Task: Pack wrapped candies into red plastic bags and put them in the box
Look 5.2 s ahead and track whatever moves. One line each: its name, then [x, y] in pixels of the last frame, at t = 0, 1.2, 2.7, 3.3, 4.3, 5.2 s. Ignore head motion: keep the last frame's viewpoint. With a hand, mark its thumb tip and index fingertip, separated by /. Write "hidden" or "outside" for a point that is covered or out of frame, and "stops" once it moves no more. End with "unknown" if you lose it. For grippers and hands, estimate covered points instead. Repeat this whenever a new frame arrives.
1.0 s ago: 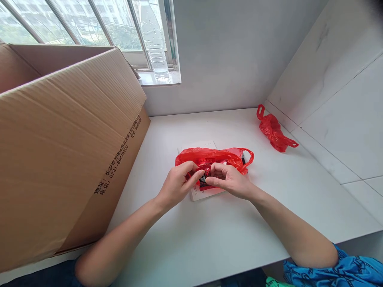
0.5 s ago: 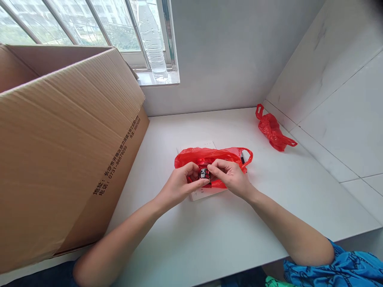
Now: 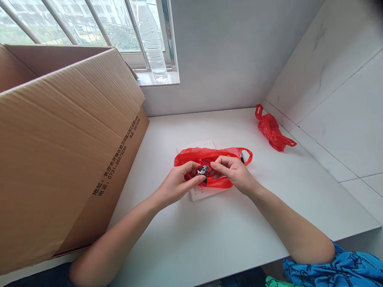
left hand: [205, 176]/[204, 174] [203, 175]/[202, 166] [195, 176]/[200, 165] [197, 172]/[198, 170] [205, 171]/[198, 176] [204, 171]/[198, 177]
right hand: [212, 163]/[214, 173] [214, 172]/[210, 167] [219, 167]/[213, 164] [221, 172]/[218, 158] [213, 166]/[212, 174] [213, 166]/[212, 174]

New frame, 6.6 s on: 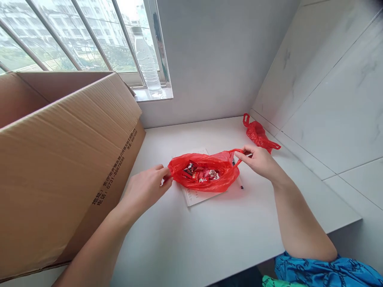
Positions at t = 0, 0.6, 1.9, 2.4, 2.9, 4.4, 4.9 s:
red plastic bag of candies: [205, 173] [203, 158] [196, 187] [201, 209] [197, 214] [188, 189] [185, 195]
left hand: [171, 178]/[166, 186] [149, 114]/[145, 101] [184, 150]/[199, 152] [198, 176]/[213, 180] [195, 191]/[203, 184] [193, 218]/[189, 192] [190, 218]/[187, 192]
right hand: [235, 153]/[241, 160] [254, 101]/[244, 86] [197, 154]/[192, 156] [219, 187]/[217, 194] [211, 195]/[213, 198] unknown

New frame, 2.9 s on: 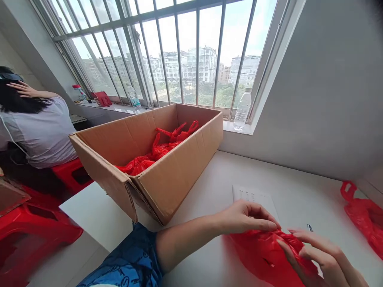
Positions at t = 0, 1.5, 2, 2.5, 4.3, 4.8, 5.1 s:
red plastic bag of candies: [271, 255] [247, 219] [244, 223] [250, 228] hidden hidden hidden
red plastic bag of candies: [366, 221] [366, 221] [366, 221] [366, 221] [366, 221] [376, 207] [363, 199]
left hand: [282, 231]/[283, 230] [245, 253]/[249, 223] [245, 250]/[247, 222] [242, 247]/[245, 217] [166, 218]/[175, 201] unknown

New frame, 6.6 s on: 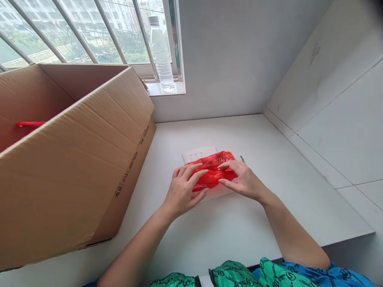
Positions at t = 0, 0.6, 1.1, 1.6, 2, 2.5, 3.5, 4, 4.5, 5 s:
red plastic bag of candies: [211, 171] [213, 179] [226, 217] [214, 186] [214, 178] [209, 168] [206, 169] [209, 171] [210, 171] [214, 173]
left hand: [205, 186]/[209, 172] [186, 172]/[189, 171] [199, 185]/[200, 170] [207, 200]/[209, 190] [208, 172]/[201, 176] [200, 169]/[195, 158] [185, 173]/[201, 159] [188, 174]/[204, 168] [201, 176]/[203, 173] [200, 161]/[200, 164]
right hand: [220, 180]/[218, 171] [228, 169]/[227, 174] [238, 180]/[237, 177] [222, 183]/[221, 164] [216, 171]/[218, 169] [221, 162]/[225, 156] [226, 163]/[222, 158] [223, 164]/[222, 164] [226, 164]/[227, 163] [218, 170]/[217, 167]

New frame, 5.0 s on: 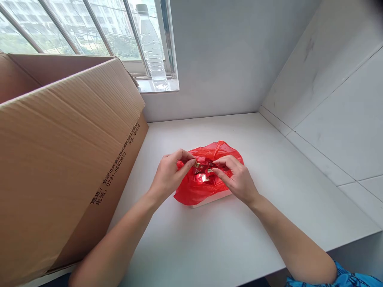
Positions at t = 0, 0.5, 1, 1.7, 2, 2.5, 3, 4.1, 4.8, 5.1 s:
left hand: [194, 160]/[194, 164] [204, 164]/[200, 169] [192, 172]/[192, 179] [196, 171]/[195, 172] [199, 172]/[199, 163] [198, 167]/[201, 164] [211, 173]/[208, 174] [200, 169]/[200, 165] [198, 174]/[200, 169] [182, 158]/[184, 156]
right hand: [215, 170]/[214, 166] [212, 172]/[211, 177] [222, 168]/[215, 158] [214, 172]/[212, 165] [213, 173]/[213, 163] [223, 159]/[224, 163] [219, 163]/[217, 169] [229, 162]/[223, 160] [228, 163]/[227, 162] [247, 158]/[242, 153]

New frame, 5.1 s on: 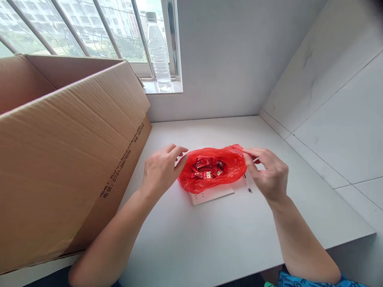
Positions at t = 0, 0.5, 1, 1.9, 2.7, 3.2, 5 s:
red plastic bag of candies: [211, 168] [216, 167] [211, 163] [207, 169] [206, 174] [204, 171] hidden
left hand: [186, 156]/[187, 155] [181, 168]/[180, 171] [185, 110]/[184, 114] [195, 138]/[203, 137] [186, 162]/[179, 150] [200, 165]/[200, 152] unknown
right hand: [247, 158]/[242, 152] [257, 146]/[256, 149] [205, 136]/[213, 106] [214, 151]/[205, 157] [234, 174]/[234, 149] [203, 171]/[204, 151] [238, 228]/[229, 229]

